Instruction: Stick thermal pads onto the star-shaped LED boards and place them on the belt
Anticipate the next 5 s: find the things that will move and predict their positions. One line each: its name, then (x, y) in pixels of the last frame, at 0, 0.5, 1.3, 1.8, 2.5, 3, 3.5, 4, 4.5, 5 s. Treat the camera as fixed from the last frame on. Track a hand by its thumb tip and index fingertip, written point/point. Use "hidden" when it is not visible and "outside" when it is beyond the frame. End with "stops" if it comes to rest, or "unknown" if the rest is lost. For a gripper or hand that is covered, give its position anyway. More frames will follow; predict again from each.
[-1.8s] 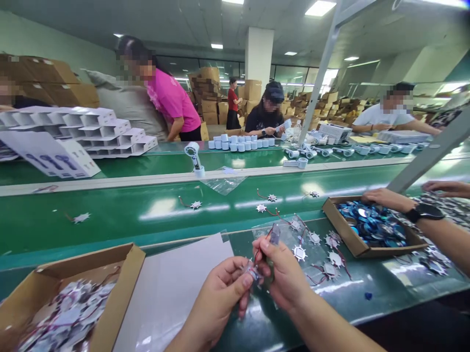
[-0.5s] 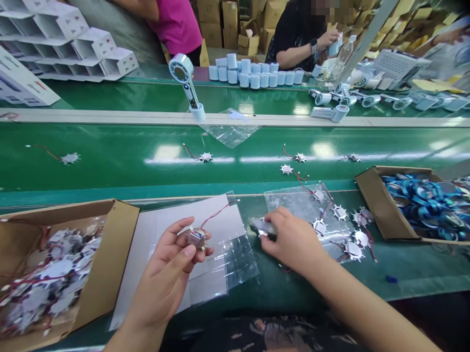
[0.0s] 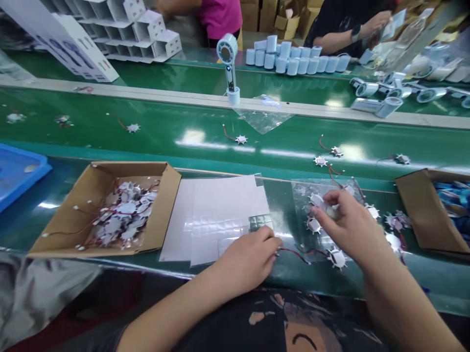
pale green utility knife: (317, 202) (266, 230) (260, 230) (261, 228) (262, 224) (262, 222) (262, 223) (263, 221) (271, 219) (292, 202)
star-shaped LED board with wire: (246, 228) (266, 246) stops
left hand: (270, 255)/(281, 248) (239, 231)/(240, 223) (245, 228)/(255, 211) unknown
right hand: (312, 211)/(324, 201) (268, 233)/(270, 228) (266, 240)/(269, 231) outside (263, 227)/(263, 222) (262, 226)/(263, 221) (263, 227)/(263, 221) (262, 226)/(263, 220) (271, 221)/(273, 217) (257, 248)/(258, 221)

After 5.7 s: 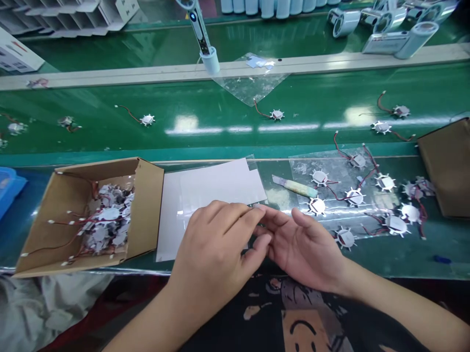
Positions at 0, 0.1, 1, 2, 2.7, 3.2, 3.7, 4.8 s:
pale green utility knife: (295, 187) (295, 187) (295, 187) (295, 187) (285, 184) (289, 194) (285, 200) (284, 203)
star-shaped LED board with wire: hidden hidden (270, 234) (268, 227) (239, 124) (246, 124) stops
star-shaped LED board with wire: (148, 120) (148, 120) (148, 120) (148, 120) (148, 120) (202, 170) (245, 210) (261, 224)
small grey thermal pad: (258, 207) (267, 203) (281, 226) (270, 224) hidden hidden hidden hidden
left hand: (258, 232)/(262, 214) (256, 231)/(260, 212) (268, 244)/(273, 225) (270, 236)/(273, 219) (241, 133)/(244, 119) (180, 124)/(174, 116) (242, 219)/(249, 211) (265, 211)/(265, 209)
right hand: (289, 208)/(255, 209) (302, 204)/(269, 202) (303, 249)/(282, 223) (285, 261)/(269, 223) (291, 206)/(286, 190) (297, 199)/(290, 188) (293, 207)/(285, 199) (286, 206)/(282, 199)

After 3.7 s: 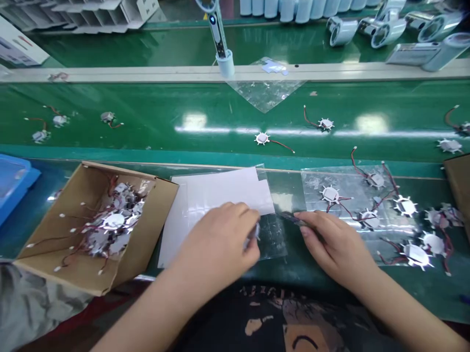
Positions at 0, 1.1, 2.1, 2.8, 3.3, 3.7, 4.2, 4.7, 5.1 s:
star-shaped LED board with wire: (256, 233) (269, 247) (265, 250) stops
left hand: (250, 237)/(257, 227) (274, 228)/(273, 225) (274, 227)/(272, 226) (272, 212)/(272, 213) stops
right hand: (305, 229)/(297, 219) (296, 225)/(292, 216) stops

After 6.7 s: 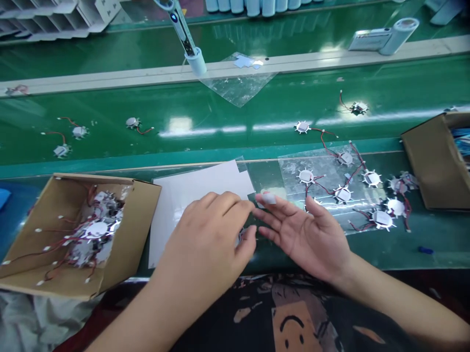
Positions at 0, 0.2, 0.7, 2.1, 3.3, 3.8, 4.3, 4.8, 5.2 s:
pale green utility knife: (286, 207) (286, 207) (286, 207) (286, 207) (290, 211) (295, 214) (301, 218) (308, 223) (274, 213)
star-shaped LED board with wire: (250, 239) (250, 240) (255, 233) (259, 232) hidden (276, 136) stops
star-shaped LED board with wire: (305, 176) (305, 176) (305, 176) (305, 176) (305, 176) (302, 171) (278, 206) (248, 246) (256, 242)
small grey thermal pad: (269, 198) (280, 209) (280, 232) (261, 218) hidden hidden hidden hidden hidden
left hand: (250, 230)/(254, 217) (240, 246)/(251, 231) (252, 243)/(259, 227) (256, 240)/(264, 209) (278, 135)/(292, 122) (297, 175)/(305, 169) unknown
right hand: (305, 199)/(268, 199) (314, 219)/(281, 207) (304, 260)/(277, 230) (274, 288)/(262, 225) (304, 216)/(293, 210) (336, 233)/(330, 224) unknown

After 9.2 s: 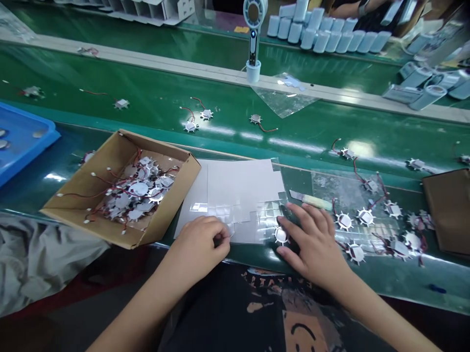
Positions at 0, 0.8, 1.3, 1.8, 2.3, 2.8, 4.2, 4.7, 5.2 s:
star-shaped LED board with wire: (281, 235) (281, 235) (284, 230) (288, 220) (293, 226) (295, 224) hidden (282, 124) (282, 124)
star-shaped LED board with wire: (256, 118) (256, 118) (256, 118) (256, 118) (256, 118) (256, 118) hidden (211, 112) hidden
small grey thermal pad: (229, 231) (278, 223) (316, 217) (309, 213) (301, 218) (295, 218) hidden hidden hidden
left hand: (223, 237)/(224, 243) (265, 242)/(266, 234) (276, 235)/(283, 221) (281, 228)/(282, 216) (283, 233)/(288, 221) (285, 231)/(288, 219) (288, 124)/(295, 115) (203, 107)/(201, 103) unknown
right hand: (280, 247)/(283, 219) (294, 236)/(263, 230) (338, 229)/(311, 218) (312, 239)/(303, 212) (303, 246)/(294, 219) (292, 253)/(296, 216) (315, 211)/(306, 202) unknown

